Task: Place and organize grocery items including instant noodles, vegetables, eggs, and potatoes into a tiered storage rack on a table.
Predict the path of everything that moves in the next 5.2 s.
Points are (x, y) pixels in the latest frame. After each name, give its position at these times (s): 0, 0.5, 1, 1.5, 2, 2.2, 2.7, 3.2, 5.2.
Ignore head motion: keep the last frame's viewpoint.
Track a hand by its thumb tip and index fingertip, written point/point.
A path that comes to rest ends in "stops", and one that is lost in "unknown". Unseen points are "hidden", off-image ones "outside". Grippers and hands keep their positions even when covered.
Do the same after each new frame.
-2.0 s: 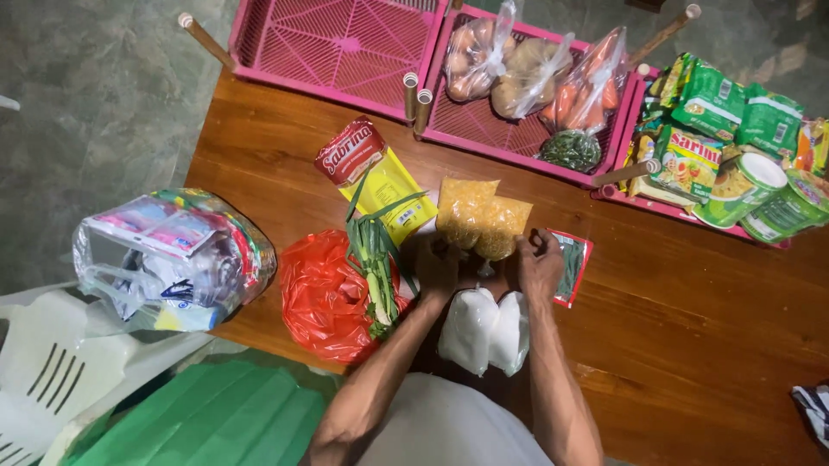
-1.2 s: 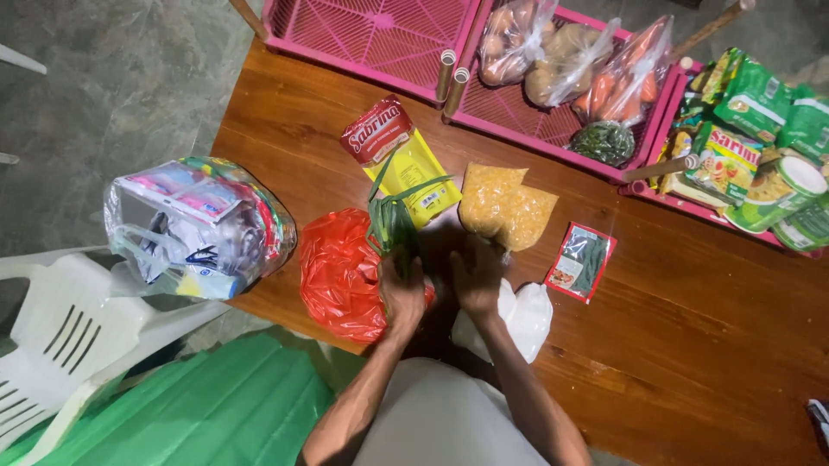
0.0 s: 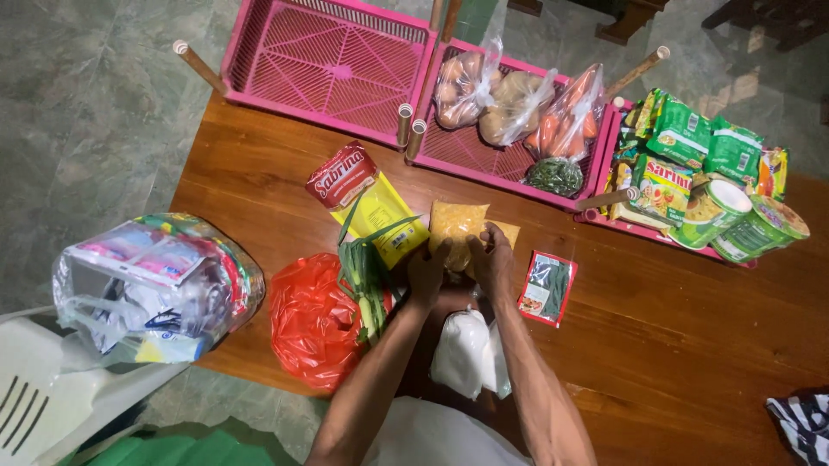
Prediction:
clear bag of yellow grains: (457, 232) (455, 223) (462, 213) (494, 194) (514, 151) (505, 148) (495, 156) (494, 158) (518, 170)
left hand: (448, 243)/(446, 242) (450, 235)/(449, 233) (467, 243)/(471, 245) (480, 227)/(482, 221) (496, 168)/(510, 170) (492, 164)/(510, 171) (488, 165)/(507, 169) (486, 166)/(507, 173) (459, 254)/(465, 261)
right hand: (472, 239)/(487, 224) (471, 233)/(481, 223) (463, 229)/(476, 214) (495, 210)/(511, 184) (515, 172)/(530, 138) (514, 168)/(517, 137) (518, 178)/(501, 144) (510, 177)/(495, 146) (537, 256)/(545, 242)

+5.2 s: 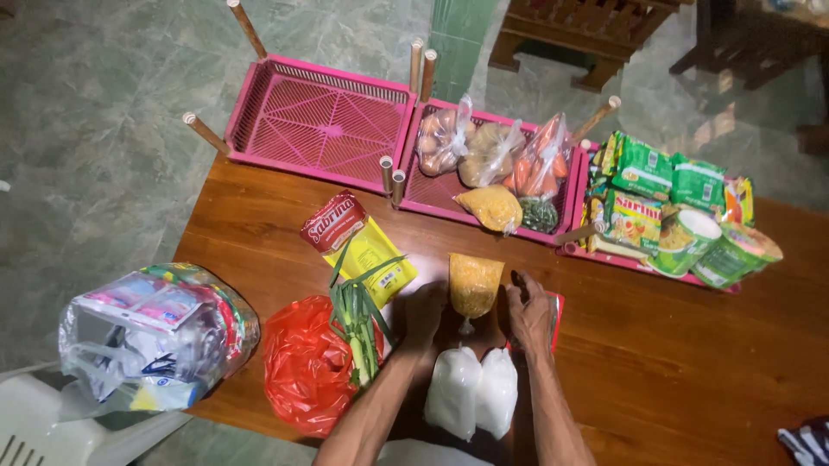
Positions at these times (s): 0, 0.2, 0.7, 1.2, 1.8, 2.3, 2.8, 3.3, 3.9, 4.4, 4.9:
left hand: (440, 287)/(447, 294) (440, 289)/(443, 299) (454, 293)/(454, 286) (457, 321)/(458, 311) (454, 367)/(437, 349) (454, 381)/(433, 361) (452, 383)/(429, 364) (456, 383)/(426, 370) (471, 390)/(440, 378) (470, 388)/(448, 385) (469, 390)/(465, 379)
right hand: (512, 287)/(521, 272) (512, 289)/(520, 276) (510, 290)/(521, 282) (524, 316)/(531, 305) (536, 375)/(538, 361) (535, 394)/(536, 376) (531, 402)/(529, 383) (513, 405)/(511, 384) (490, 411)/(493, 392) (479, 406)/(485, 392) (476, 395)/(491, 384)

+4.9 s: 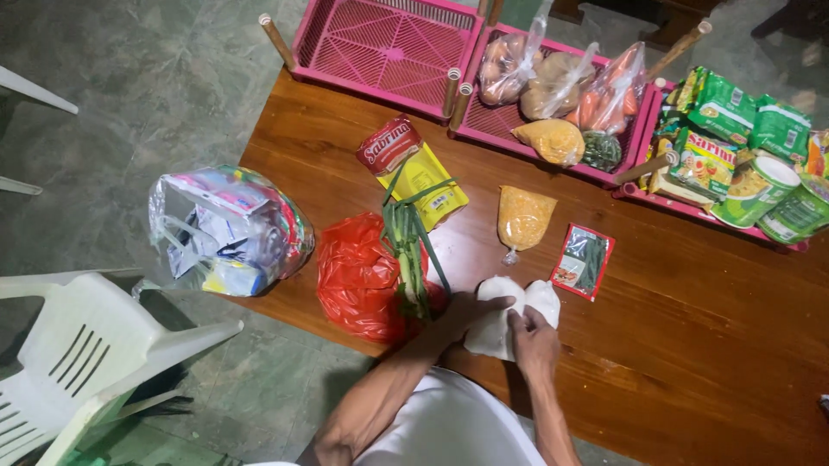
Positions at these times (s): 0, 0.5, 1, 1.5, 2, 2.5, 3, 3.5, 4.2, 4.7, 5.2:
clear bag of white powder: (495, 317) (480, 303) (461, 283) (445, 254) (404, 187) (385, 106) (387, 52) (408, 29) (430, 40) stops
left hand: (509, 300)/(503, 298) (491, 293)/(494, 279) (461, 273)/(470, 257) (439, 248)/(440, 233) (395, 175)/(402, 166) (372, 95)/(385, 90) (379, 38)/(387, 38) (403, 13)/(411, 16) (430, 34)/(427, 40) (437, 36)/(430, 42) (433, 42)/(420, 33)
right hand: (513, 313)/(527, 309) (488, 310)/(513, 299) (444, 300)/(465, 286) (435, 270)/(449, 254) (402, 204)/(414, 179) (383, 120)/(402, 99) (389, 66)/(402, 53) (406, 76)/(430, 50) (408, 83)/(436, 62) (409, 94)/(435, 73) (408, 90)/(434, 74)

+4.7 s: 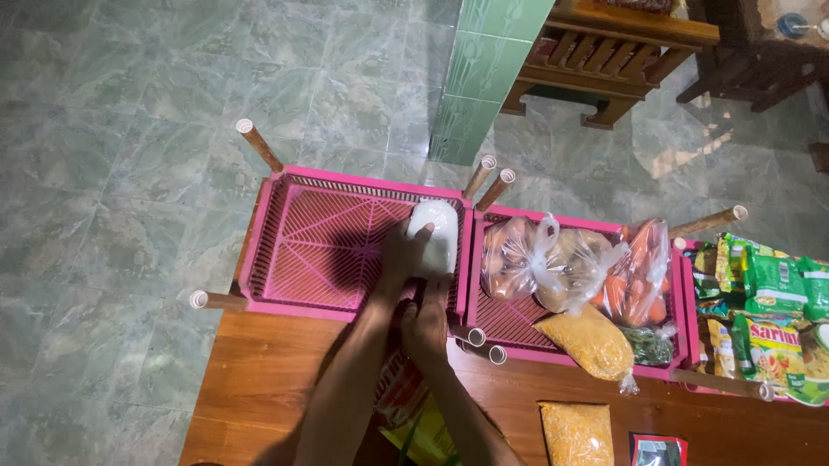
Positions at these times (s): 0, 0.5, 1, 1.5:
left hand: (431, 227)/(420, 225) (430, 239)/(409, 224) (426, 304)/(403, 279) (440, 394)/(423, 364)
right hand: (414, 308)/(439, 274) (413, 307)/(440, 275) (423, 348)/(439, 308) (484, 440)/(498, 404)

